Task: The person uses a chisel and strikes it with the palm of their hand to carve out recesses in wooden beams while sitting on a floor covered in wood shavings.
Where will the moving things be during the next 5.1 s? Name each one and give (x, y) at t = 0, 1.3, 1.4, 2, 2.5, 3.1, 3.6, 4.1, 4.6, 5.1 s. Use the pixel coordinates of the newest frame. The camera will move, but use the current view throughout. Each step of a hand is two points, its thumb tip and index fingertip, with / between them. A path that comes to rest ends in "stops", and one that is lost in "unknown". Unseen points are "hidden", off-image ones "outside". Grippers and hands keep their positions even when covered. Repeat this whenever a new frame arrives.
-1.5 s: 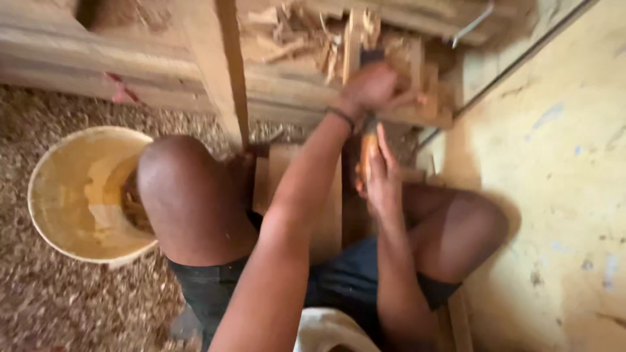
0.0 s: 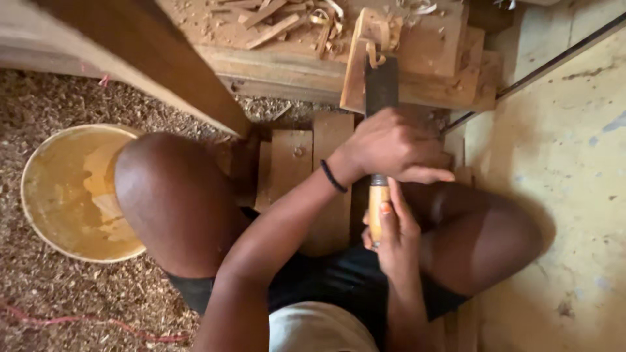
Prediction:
wide chisel with wooden handle: (380, 152) (410, 113) (412, 112) (405, 125) (407, 129) (436, 162) (414, 160) (409, 154) stops
thin wooden strip: (372, 54) (378, 30) (379, 30) (374, 30) (377, 30) stops
left hand: (450, 174)/(416, 153) (380, 74)/(366, 38) (380, 75)/(367, 39) (375, 60)/(366, 30) (378, 58)/(363, 21) (485, 170)/(456, 145) (472, 168)/(430, 152) (468, 156)/(426, 149) (466, 160)/(426, 151) (468, 153)/(427, 148)
right hand: (385, 197)/(388, 169) (419, 155)/(422, 130) (421, 156)/(425, 131) (407, 173)/(414, 148) (406, 179)/(416, 151) (453, 221)/(453, 189) (440, 217)/(435, 186) (437, 211)/(431, 181) stops

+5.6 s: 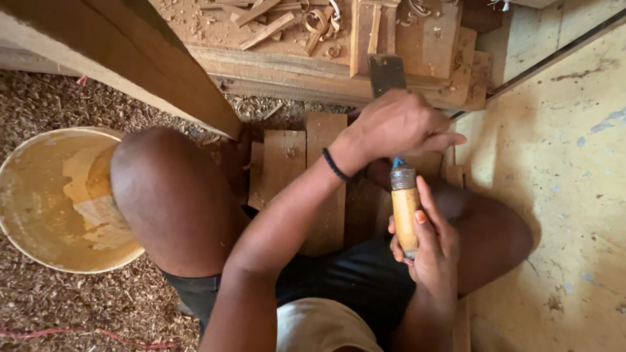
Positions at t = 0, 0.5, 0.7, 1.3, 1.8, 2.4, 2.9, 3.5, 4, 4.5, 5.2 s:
wide chisel with wooden handle: (399, 155) (395, 136) (398, 123) (395, 106) (412, 133) (400, 136) (408, 165) (404, 160) (399, 156) (386, 156) (391, 153)
left hand: (461, 143)/(429, 138) (458, 122)/(421, 114) (457, 111)/(429, 98) (431, 96)/(422, 82) (376, 58)/(370, 24) (371, 60)/(356, 28) (460, 181)/(456, 142) (458, 161)/(424, 150) (449, 154)/(428, 142) (440, 144)/(407, 139) (451, 136)/(411, 132)
right hand: (420, 211)/(416, 179) (402, 195)/(412, 161) (404, 179)/(416, 145) (410, 156)/(409, 128) (408, 180)/(424, 155) (392, 191)/(395, 167) (425, 226)/(423, 196) (430, 224)/(422, 190) (426, 218)/(420, 187) (406, 215)/(403, 184) (407, 213)/(409, 179)

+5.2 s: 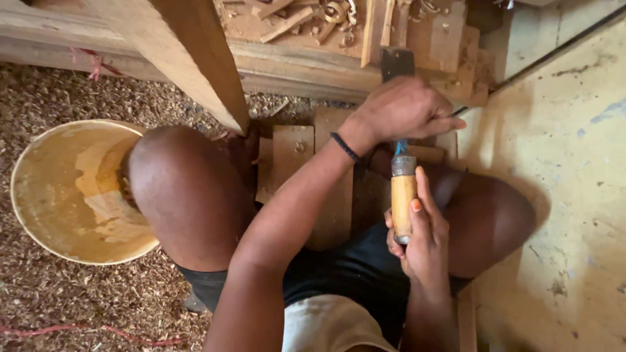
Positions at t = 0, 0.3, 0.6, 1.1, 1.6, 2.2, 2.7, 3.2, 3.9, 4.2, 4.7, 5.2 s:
wide chisel with wooden handle: (401, 145) (414, 140) (401, 142) (399, 141) (398, 109) (403, 98) (414, 135) (397, 103) (447, 98) (424, 122) (417, 118) (415, 120)
left hand: (460, 127)/(420, 125) (466, 116)/(438, 116) (454, 124)/(424, 121) (454, 125)/(417, 119) (443, 89)/(427, 86) (466, 102)/(434, 90) (478, 138)/(440, 128) (459, 97)/(427, 94) (399, 42)/(387, 16) (386, 50)/(377, 18) (381, 50)/(372, 22) (382, 53)/(378, 28)
right hand: (419, 201)/(418, 170) (438, 191)/(434, 163) (416, 200)/(417, 168) (412, 199)/(415, 168) (404, 162)/(412, 136) (418, 150)/(414, 123) (434, 191)/(431, 160) (411, 158)/(411, 129) (455, 159)/(456, 126) (434, 169)/(435, 144) (417, 169)/(427, 144) (414, 170)/(425, 145)

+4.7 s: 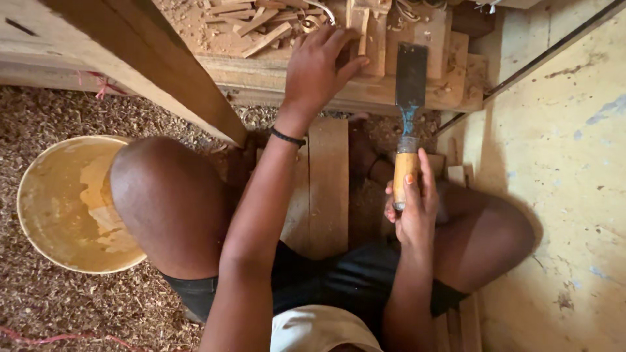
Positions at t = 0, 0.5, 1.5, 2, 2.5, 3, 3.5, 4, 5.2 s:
wide chisel with wooden handle: (408, 125) (407, 127) (420, 149) (418, 161) (408, 155) (403, 155) (392, 155) (388, 151) (383, 105)
left hand: (366, 60)/(355, 34) (366, 63)/(360, 39) (377, 71)/(354, 12) (476, 183)/(448, 163) (473, 148)/(433, 142) (468, 147)/(430, 142) (464, 136)/(422, 132) (458, 136)/(415, 131) (445, 84)/(427, 80)
right hand: (409, 177)/(421, 151) (406, 177)/(418, 152) (431, 203)/(437, 177) (441, 223)/(438, 192) (435, 214)/(428, 185) (433, 216)/(425, 184) (411, 215)/(411, 182) (398, 214)/(404, 179) (389, 151)/(396, 121)

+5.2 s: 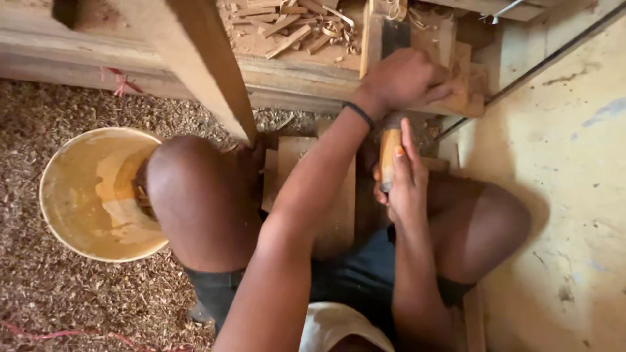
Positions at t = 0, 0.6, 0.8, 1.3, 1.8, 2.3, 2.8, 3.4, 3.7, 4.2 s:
wide chisel with wooden handle: (392, 108) (459, 130) (432, 136) (413, 134) (424, 143) (409, 155) (404, 154) (395, 143) (393, 128) (383, 111)
thin wooden strip: (383, 41) (383, 41) (384, 41) (387, 39) (390, 28) (390, 28) (390, 28) (390, 28) (390, 28) hidden
left hand: (450, 89)/(433, 85) (369, 60)/(354, 44) (377, 67)/(371, 46) (377, 74)/(374, 53) (416, 100)/(406, 55) (461, 153)/(435, 143) (457, 143)/(428, 139) (443, 123)/(417, 123) (441, 109)/(422, 106) (432, 91)/(416, 90)
right hand: (399, 149)/(404, 122) (475, 178)/(473, 152) (440, 183)/(443, 159) (410, 182)/(409, 165) (426, 193)/(437, 169) (432, 208)/(425, 181) (427, 208)/(419, 182) (410, 195)/(407, 168) (407, 176)/(408, 149) (383, 164)/(393, 133)

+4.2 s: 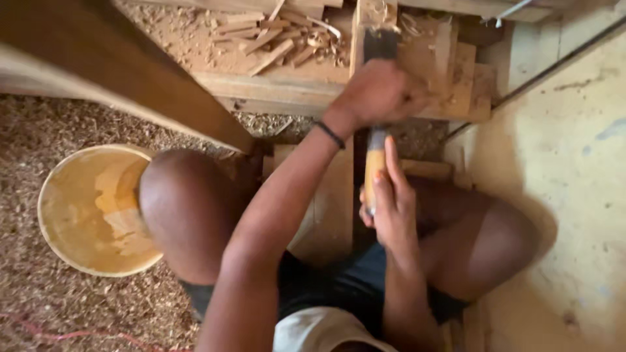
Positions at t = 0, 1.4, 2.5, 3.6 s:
wide chisel with wooden handle: (378, 121) (409, 132) (412, 166) (399, 166)
left hand: (431, 99)/(414, 97) (364, 80)/(353, 48) (463, 162)/(439, 147) (449, 153)/(424, 142)
right hand: (377, 178)/(388, 144) (400, 181)/(415, 157) (445, 226)/(435, 192) (416, 225)/(417, 189)

